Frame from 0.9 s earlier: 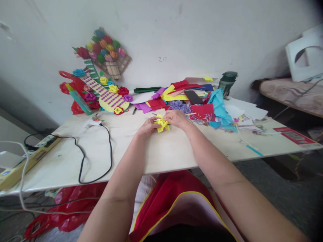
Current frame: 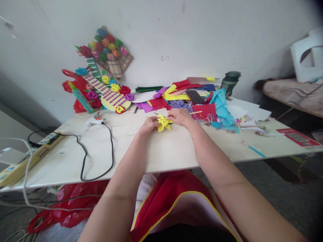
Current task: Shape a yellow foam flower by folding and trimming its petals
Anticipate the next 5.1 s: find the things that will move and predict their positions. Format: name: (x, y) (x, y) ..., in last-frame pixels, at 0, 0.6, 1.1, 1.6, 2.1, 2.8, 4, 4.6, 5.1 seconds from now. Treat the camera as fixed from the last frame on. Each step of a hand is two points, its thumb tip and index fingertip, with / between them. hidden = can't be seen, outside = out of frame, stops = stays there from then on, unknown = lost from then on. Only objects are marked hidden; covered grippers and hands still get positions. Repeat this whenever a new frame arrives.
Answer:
thin wooden stick: (187, 114) (185, 115) (186, 115) (186, 115) (187, 115) (184, 116) (171, 109) (167, 112) (167, 111)
left hand: (162, 125)/(161, 120) (161, 124)/(160, 119) (160, 124)/(159, 119) (160, 123)/(158, 117) (161, 124)/(159, 118) (162, 124)/(161, 118) (161, 118)/(159, 114) stops
right hand: (167, 117)/(167, 117) (170, 116)/(172, 119) (171, 116)/(174, 119) (172, 115)/(174, 119) (171, 115)/(174, 118) (170, 116)/(171, 120) (170, 114)/(168, 112) (167, 117)/(163, 114) (168, 115)/(163, 114)

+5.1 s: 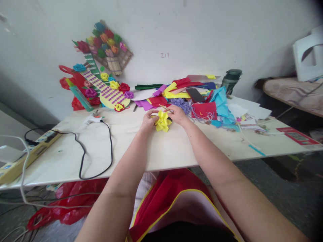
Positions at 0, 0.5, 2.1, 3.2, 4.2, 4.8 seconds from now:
thin wooden stick: (167, 109) (165, 110) (167, 112) (169, 112) (191, 89) (172, 115)
left hand: (160, 118)/(158, 113) (161, 118)/(160, 114) (159, 117)/(159, 117) (162, 117)/(160, 118) (164, 121)/(161, 122) (164, 121)/(161, 122)
right hand: (168, 113)/(163, 112) (165, 114)/(164, 115) (163, 114)/(163, 116) (164, 113)/(165, 118) (188, 92)/(180, 91) (166, 116)/(163, 119)

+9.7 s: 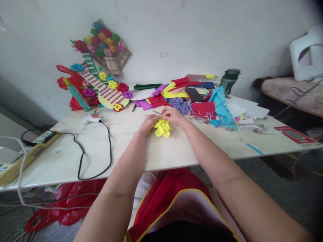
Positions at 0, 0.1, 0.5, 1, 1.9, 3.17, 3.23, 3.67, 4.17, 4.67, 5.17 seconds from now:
thin wooden stick: (166, 116) (166, 116) (166, 116) (167, 116) (167, 116) (176, 116) stops

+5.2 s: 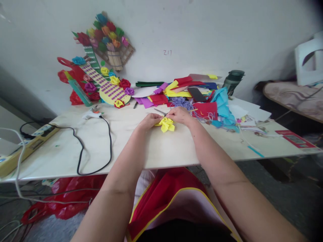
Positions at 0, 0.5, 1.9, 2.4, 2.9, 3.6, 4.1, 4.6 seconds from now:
thin wooden stick: (179, 115) (180, 114) (181, 112) (177, 113) (178, 113) (180, 114) (181, 114) (186, 110)

